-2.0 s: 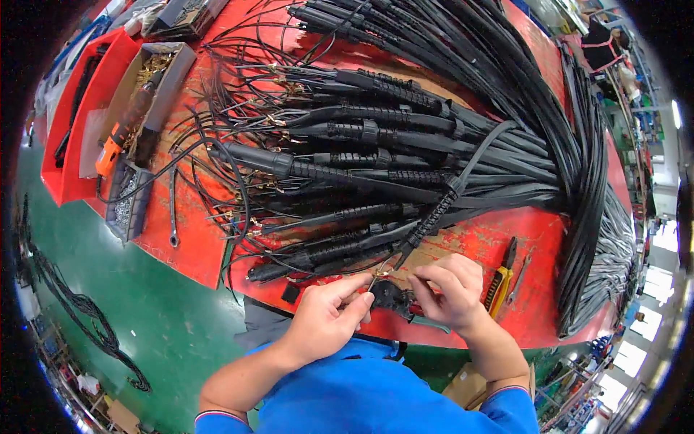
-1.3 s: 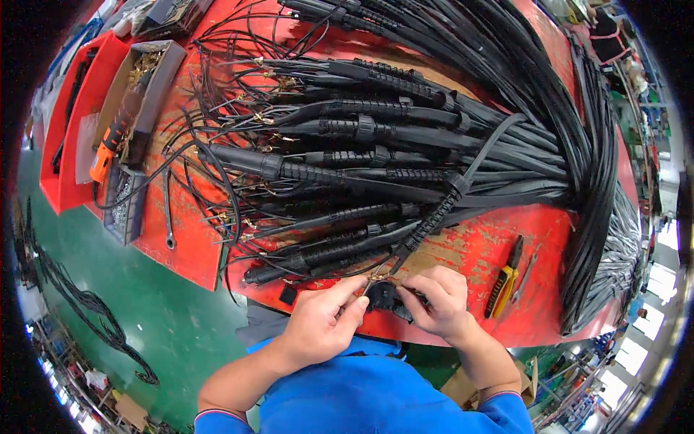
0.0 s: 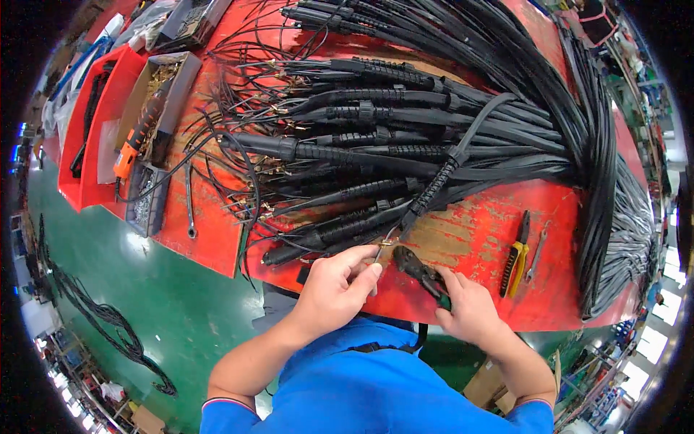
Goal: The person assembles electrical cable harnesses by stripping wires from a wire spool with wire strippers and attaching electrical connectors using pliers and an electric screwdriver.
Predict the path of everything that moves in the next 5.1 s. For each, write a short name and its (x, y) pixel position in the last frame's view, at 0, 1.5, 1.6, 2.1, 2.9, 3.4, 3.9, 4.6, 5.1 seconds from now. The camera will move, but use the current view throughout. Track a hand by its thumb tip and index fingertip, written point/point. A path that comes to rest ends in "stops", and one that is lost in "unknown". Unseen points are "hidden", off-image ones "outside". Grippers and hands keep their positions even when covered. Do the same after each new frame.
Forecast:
green-handled crimping pliers: (428, 280) (410, 277) (410, 277) stops
left hand: (380, 269)/(382, 253) (374, 275)/(373, 275) (372, 274)/(371, 277) (370, 275)/(367, 278) (367, 275)/(365, 280) (366, 275)/(362, 283) (366, 275)/(365, 281) stops
right hand: (438, 308)/(442, 270) (438, 309)/(416, 264) (438, 310)/(415, 264) (435, 311)/(413, 261) (433, 313)/(409, 264) (432, 313)/(407, 264) (431, 314)/(405, 266) (431, 312)/(411, 267) (422, 307)/(410, 271)

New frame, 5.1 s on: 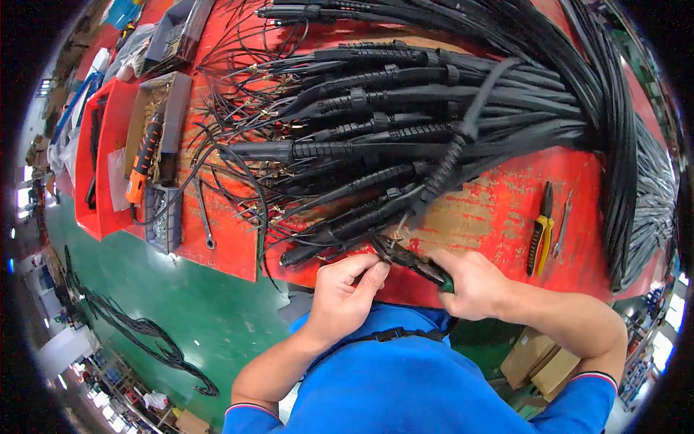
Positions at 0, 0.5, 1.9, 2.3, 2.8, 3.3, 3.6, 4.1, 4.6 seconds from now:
black cable with ribbed strain relief: (448, 163) (412, 148) (412, 148) (412, 148) (412, 148) (411, 140) (418, 137) (420, 128) (418, 113)
green-handled crimping pliers: (421, 266) (441, 270) (365, 240) stops
small brass connector: hidden hidden hidden hidden hidden (356, 229) (358, 236) (374, 213) (382, 207)
left hand: (387, 269)/(385, 276) (336, 294)/(337, 284) (156, 104)/(155, 103) (164, 108)/(160, 106) (146, 102)/(146, 96) (350, 233)/(357, 225) (369, 231)/(377, 230) (378, 217)/(386, 207) (376, 213)/(394, 203)
right hand: (444, 294)/(430, 258) (471, 270)/(469, 226) (385, 275)/(382, 270) (383, 282)/(380, 275) (415, 246)/(409, 231) (389, 202)/(371, 189) (394, 204)/(383, 192) (395, 192)/(378, 185) (405, 189)/(383, 179)

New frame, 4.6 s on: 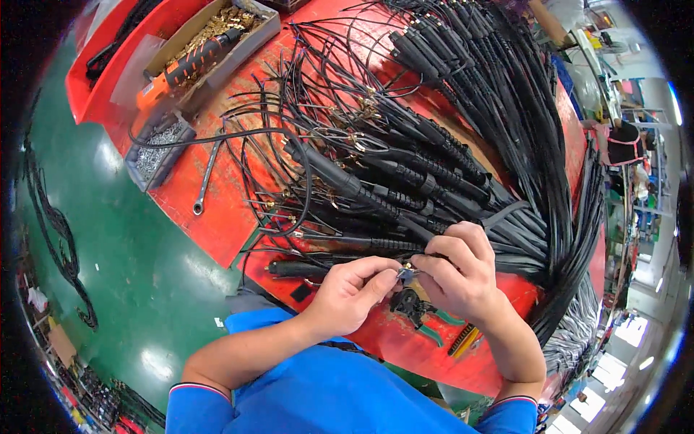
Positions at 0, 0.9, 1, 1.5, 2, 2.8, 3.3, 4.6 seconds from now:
small brass connector: (400, 271) (407, 277) (409, 277) (415, 288) (375, 277) (382, 274) (389, 270) (388, 268)
left hand: (397, 275)/(407, 272) (406, 275)/(407, 274) (406, 276)/(409, 277) (413, 288)/(416, 282) (391, 282)/(395, 278) (385, 284)/(383, 267) (389, 279)/(390, 266) (388, 274)/(394, 253)
right hand: (428, 270)/(425, 259) (426, 281)/(420, 267) (429, 280)/(421, 268) (428, 300)/(431, 284) (423, 291)/(421, 276) (407, 278)/(408, 262) (403, 283)/(407, 260) unknown

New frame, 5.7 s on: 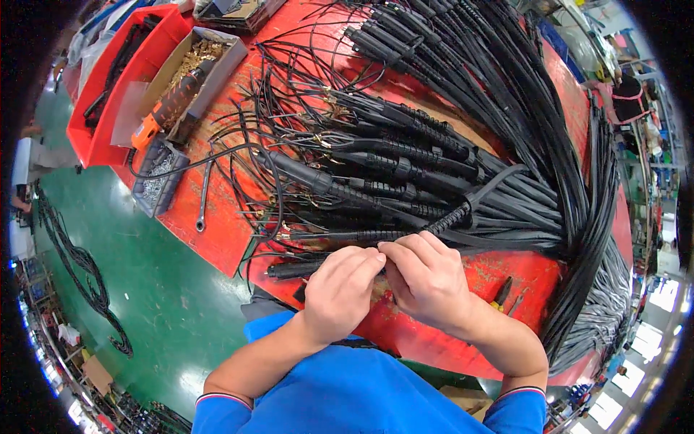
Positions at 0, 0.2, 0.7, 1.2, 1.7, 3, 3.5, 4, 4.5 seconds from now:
black cable with ribbed strain relief: (451, 219) (451, 219) (450, 220) (450, 221) (448, 224) (442, 230) (442, 230) (436, 231) (435, 232)
small brass connector: (371, 261) (371, 262) (370, 259) (372, 262) (373, 269) hidden (394, 271) (381, 276) (381, 280)
L-shaped metal socket wrench: (204, 192) (204, 192) (204, 192) (204, 192) (204, 192) (204, 192) (204, 192) (207, 171) (206, 205)
left hand: (376, 266)/(382, 255) (380, 267)/(373, 250) (371, 263)/(369, 260) (378, 272)/(374, 264) (379, 270)/(373, 266) (384, 270)/(383, 281) (393, 279)/(386, 289) (205, 182)/(196, 174) (211, 175)/(207, 169)
right hand: (396, 268)/(389, 246) (396, 268)/(389, 246) (395, 265)/(390, 247) (398, 277)/(391, 250) (398, 281)/(389, 257) (401, 289)/(392, 266) (421, 265)/(402, 270) (417, 265)/(393, 254) (415, 272)/(394, 256)

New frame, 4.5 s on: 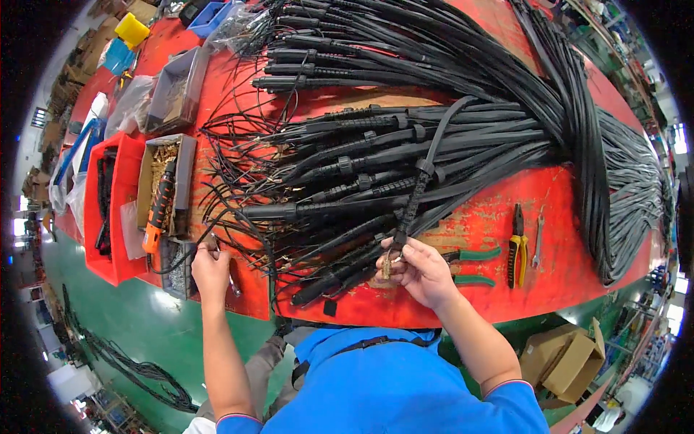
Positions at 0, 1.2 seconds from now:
L-shaped metal socket wrench: (227, 273) (340, 272)
left hand: (220, 249)/(215, 245) (367, 279)/(367, 274)
right hand: (412, 247)/(389, 242) (414, 255)/(396, 255)

